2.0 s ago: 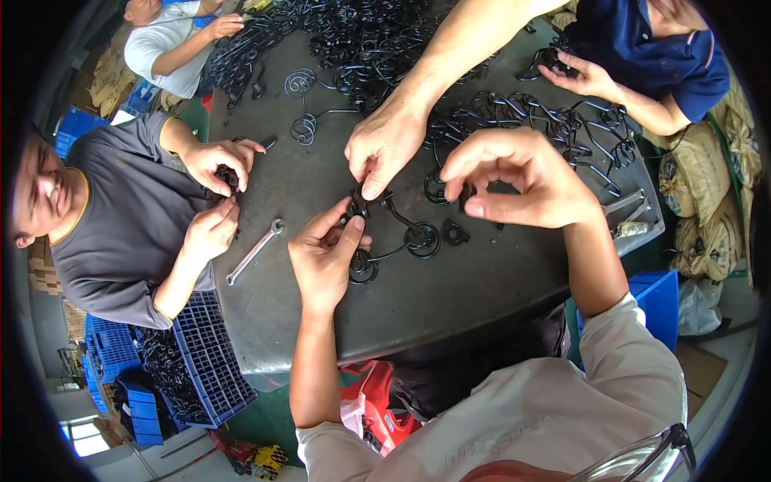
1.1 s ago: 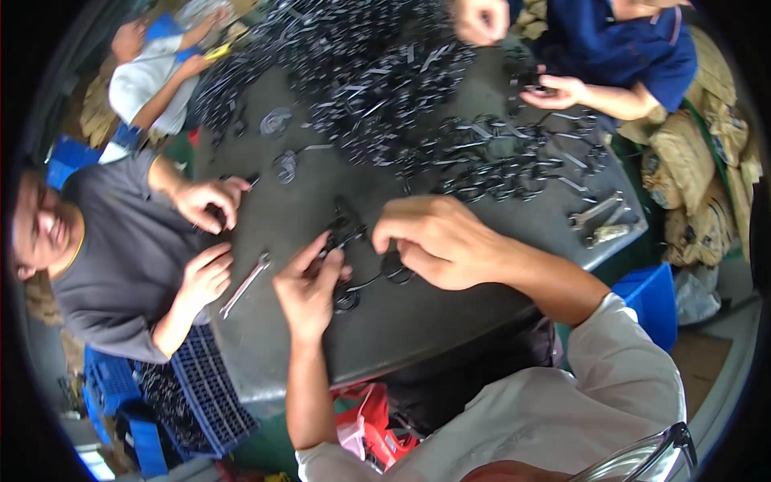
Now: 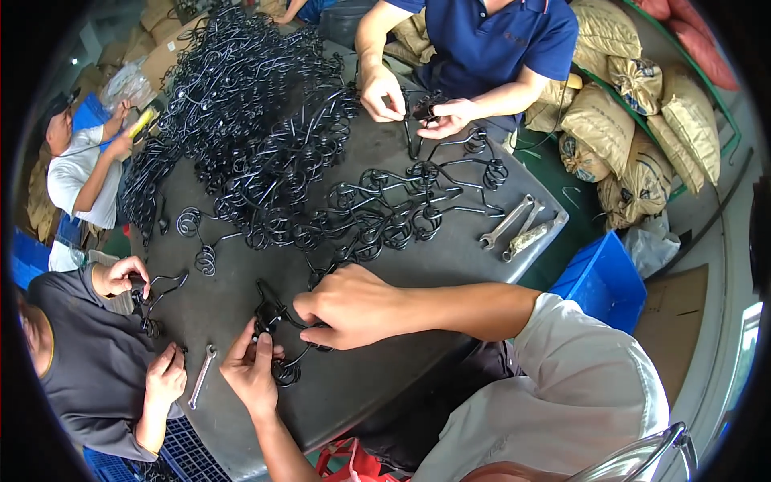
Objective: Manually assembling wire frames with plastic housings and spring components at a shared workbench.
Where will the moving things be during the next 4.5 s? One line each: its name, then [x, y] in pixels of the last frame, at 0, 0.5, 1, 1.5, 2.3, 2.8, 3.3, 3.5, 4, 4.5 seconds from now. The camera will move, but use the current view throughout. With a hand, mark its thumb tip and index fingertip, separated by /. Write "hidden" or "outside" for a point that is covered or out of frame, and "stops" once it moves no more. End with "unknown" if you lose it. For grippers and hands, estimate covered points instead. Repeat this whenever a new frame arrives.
small black clamp cap: hidden hidden [323, 293] [295, 301] [287, 307] [293, 296] [354, 300] [378, 291] hidden hidden
black round clamp plate: [353, 316] [353, 316] [353, 316] [353, 316] [353, 316] [353, 316] [353, 316] [353, 316] [333, 311] [306, 301]
right hand: [313, 334]/[320, 317] [312, 334]/[317, 317] [334, 299]/[315, 293] [304, 311]/[286, 297] [297, 317]/[285, 299] [298, 298]/[282, 285] [354, 303]/[344, 300] [377, 306]/[367, 296] [334, 304]/[320, 297] [315, 303]/[302, 294]

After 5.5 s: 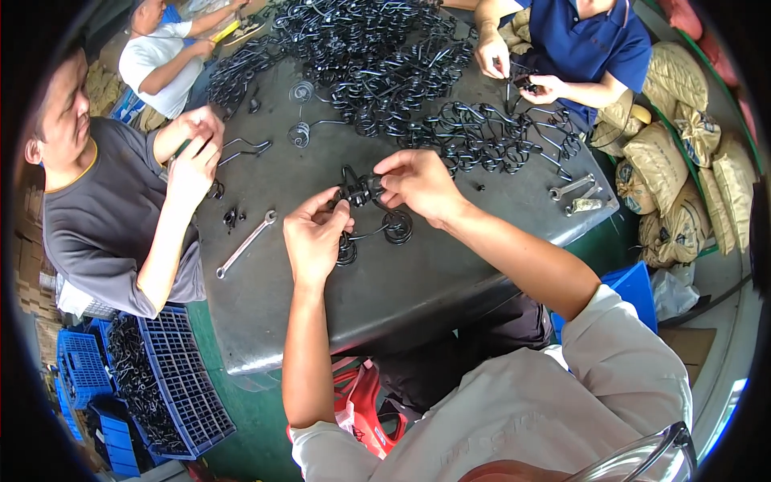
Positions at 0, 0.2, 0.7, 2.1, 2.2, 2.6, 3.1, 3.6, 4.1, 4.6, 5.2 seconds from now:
black wire frame with coil springs and clamp: [365, 213] [356, 217] [362, 215] [357, 218] stops
black round clamp plate: [376, 186] [362, 191] [374, 191] [364, 198] [363, 196] [365, 198] stops
left hand: [345, 202]/[339, 190] [334, 206]/[328, 194] [341, 203]/[335, 191] [335, 205]/[331, 194] [334, 205]/[330, 194] [335, 206]/[332, 197] [338, 217]/[334, 201] [323, 214]/[321, 203] [303, 197]/[322, 210] [308, 202]/[321, 198] [327, 187]/[339, 195]
right hand: [384, 179]/[377, 171] [376, 187]/[369, 179] [386, 178]/[378, 175] [368, 184]/[368, 185] [367, 184]/[367, 186] [369, 184]/[367, 185] stops

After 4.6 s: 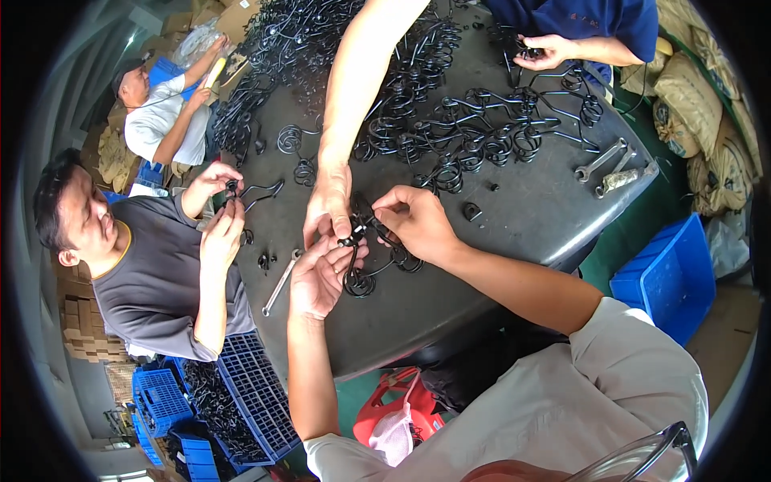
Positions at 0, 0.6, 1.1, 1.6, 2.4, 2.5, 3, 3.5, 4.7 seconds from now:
left hand: [326, 236]/[342, 224] [340, 219]/[358, 219] [351, 242]/[357, 225] [335, 240]/[352, 226] [341, 241]/[350, 227] [341, 238]/[350, 225] stops

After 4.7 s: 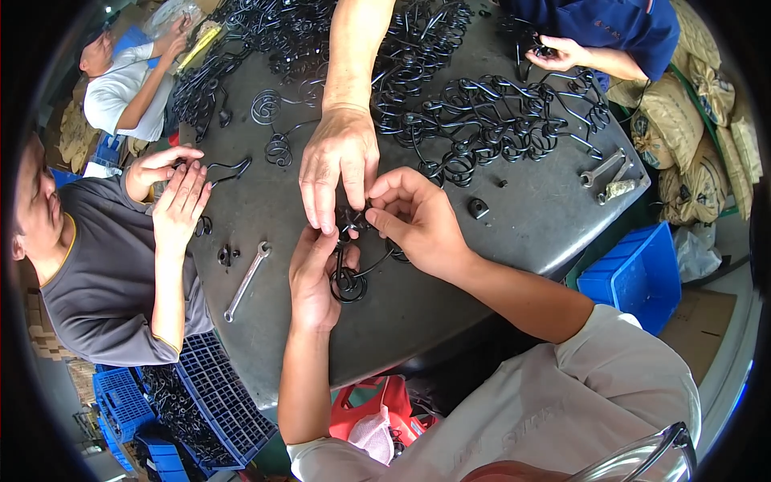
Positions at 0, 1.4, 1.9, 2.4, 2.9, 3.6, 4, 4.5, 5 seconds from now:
black round clamp plate: [365, 218] [361, 216] [355, 212] [361, 217] [358, 223] [352, 216] [353, 215] [359, 202] [354, 215]
left hand: [329, 227]/[335, 216] [326, 223]/[335, 210] [322, 222]/[332, 208] [324, 226]/[331, 214] [322, 226]/[326, 221] [315, 216]/[326, 220] [326, 215]/[327, 215] [318, 223]/[328, 221] [302, 232]/[324, 226]
right hand: [370, 215]/[371, 194] [370, 212]/[370, 197] [364, 202]/[365, 191] [365, 206]/[368, 193] [363, 222]/[361, 200] [358, 216]/[359, 196] [360, 218]/[362, 200] [367, 195]/[371, 185] [375, 211]/[343, 206]

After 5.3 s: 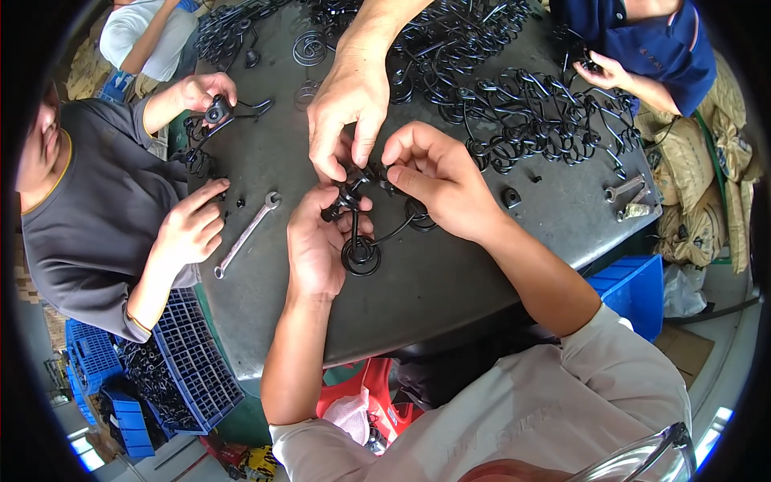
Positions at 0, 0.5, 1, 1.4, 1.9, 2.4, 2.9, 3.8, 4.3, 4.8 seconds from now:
black round clamp plate: [385, 176] [381, 167] [379, 165] [378, 173] [372, 162] [372, 162] [372, 163] [374, 167] [376, 176] [382, 181]
left hand: [327, 185]/[346, 183] [329, 181]/[348, 183] [336, 175]/[348, 180] [343, 169]/[352, 179] [336, 154]/[341, 170] [333, 160]/[334, 154] [338, 163]/[333, 155] [352, 178]/[348, 145] [363, 178]/[353, 151] [366, 184]/[353, 154]
right hand: [392, 170]/[385, 157] [386, 164]/[394, 154] [384, 167]/[392, 153] [382, 168]/[388, 160] [383, 168]/[388, 161] [383, 170]/[389, 162] [385, 168]/[390, 158] [385, 170]/[375, 154] [389, 173]/[379, 160] [393, 199]/[381, 162]

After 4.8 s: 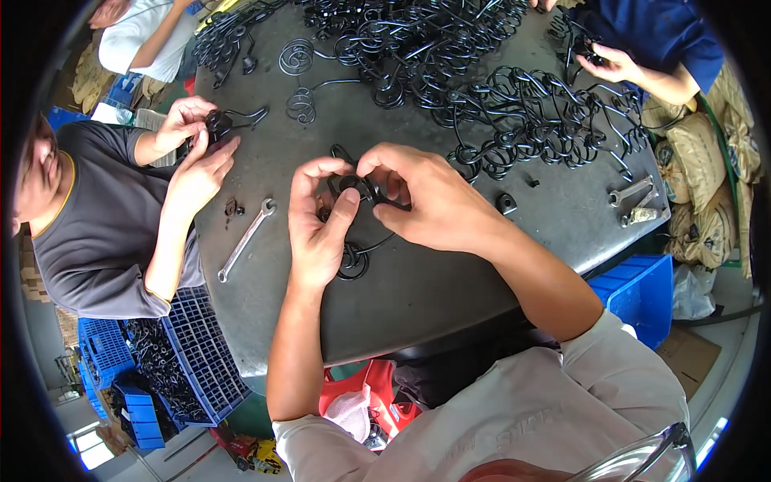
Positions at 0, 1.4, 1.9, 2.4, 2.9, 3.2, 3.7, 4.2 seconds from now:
black wire frame with coil springs and clamp: [364, 214] [363, 216] [362, 223] [363, 224] [367, 231] stops
black round clamp plate: [370, 190] [373, 194] [374, 201] [376, 207] [385, 221] [393, 219] [385, 207] [379, 214]
left hand: [355, 194]/[341, 165] [355, 188]/[351, 227] [347, 193]/[360, 212] [351, 201]/[357, 212] [348, 216]/[361, 216] [350, 216]/[365, 219] stops
right hand: [382, 208]/[368, 172] [392, 208]/[380, 181] [391, 213]/[376, 184] [392, 218]/[381, 194] [391, 231]/[389, 211] [391, 233]/[378, 206] [396, 215]/[384, 193] [396, 222]/[377, 199]

